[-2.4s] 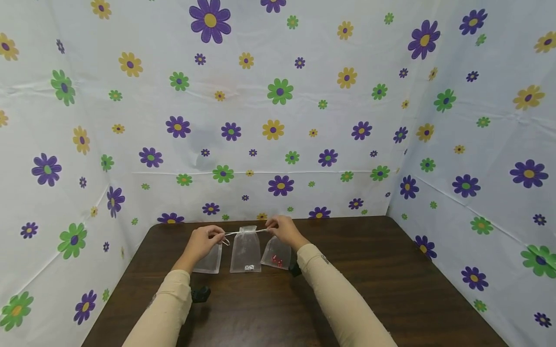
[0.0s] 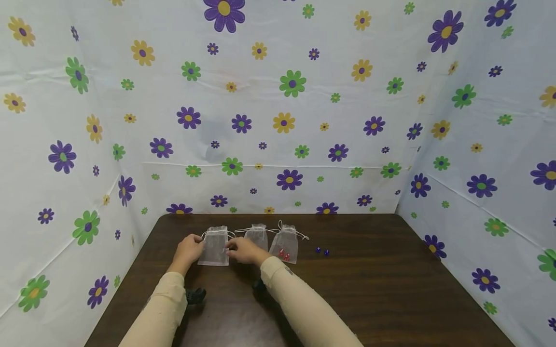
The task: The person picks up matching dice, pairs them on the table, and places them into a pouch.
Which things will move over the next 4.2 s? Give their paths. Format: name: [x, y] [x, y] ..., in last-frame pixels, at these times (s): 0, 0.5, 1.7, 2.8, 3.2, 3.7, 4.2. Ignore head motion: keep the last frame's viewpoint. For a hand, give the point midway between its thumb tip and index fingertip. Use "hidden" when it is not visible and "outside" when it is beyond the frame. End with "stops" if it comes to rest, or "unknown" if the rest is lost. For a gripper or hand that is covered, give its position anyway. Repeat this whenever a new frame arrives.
left hand: [199, 244] [202, 248] [205, 251] [205, 262] [204, 260] [203, 248] [209, 244]

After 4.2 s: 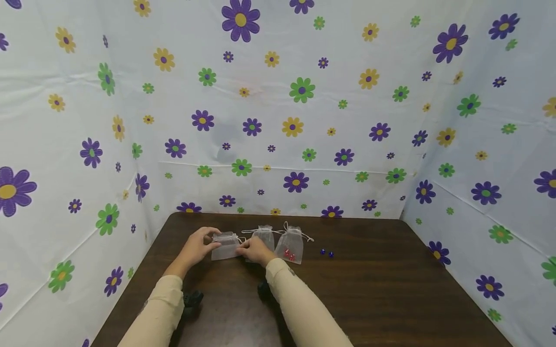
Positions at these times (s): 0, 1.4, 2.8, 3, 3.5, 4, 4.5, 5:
right hand: [235, 255] [247, 240] [319, 249] [320, 249] [316, 249] [326, 249] [328, 253] [321, 249]

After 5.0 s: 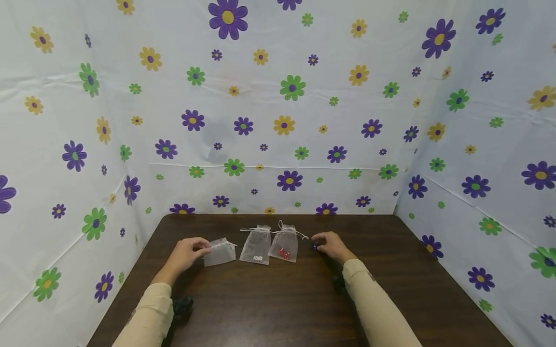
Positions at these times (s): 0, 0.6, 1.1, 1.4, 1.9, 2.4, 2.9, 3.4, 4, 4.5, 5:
right hand: [316, 247] [313, 248] [312, 245] [311, 247] [310, 248] [307, 241] [290, 228] [266, 223] [235, 224] [222, 231] [221, 232]

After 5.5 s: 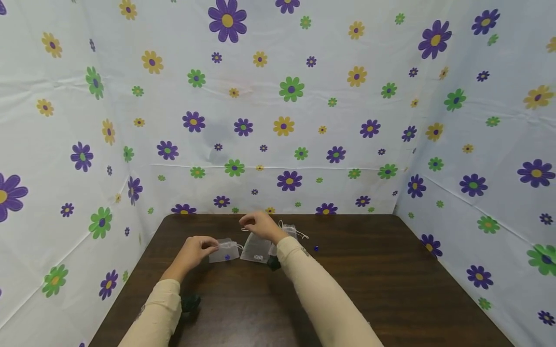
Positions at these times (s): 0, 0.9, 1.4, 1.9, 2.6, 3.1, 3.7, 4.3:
right hand: [241, 226] [293, 234] [311, 243] [313, 249] [307, 244] [289, 234] [251, 226] [225, 228]

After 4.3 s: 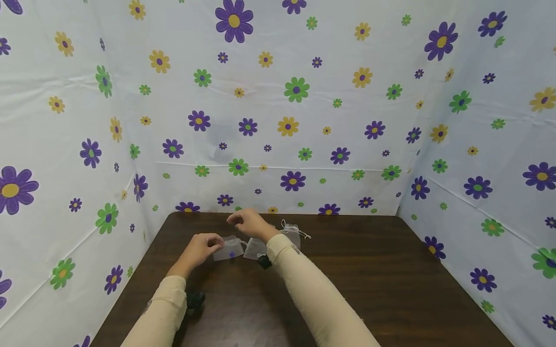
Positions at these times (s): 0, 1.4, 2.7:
left hand: [221, 248] [214, 227] [203, 226]
right hand: [229, 226] [229, 229] [245, 225]

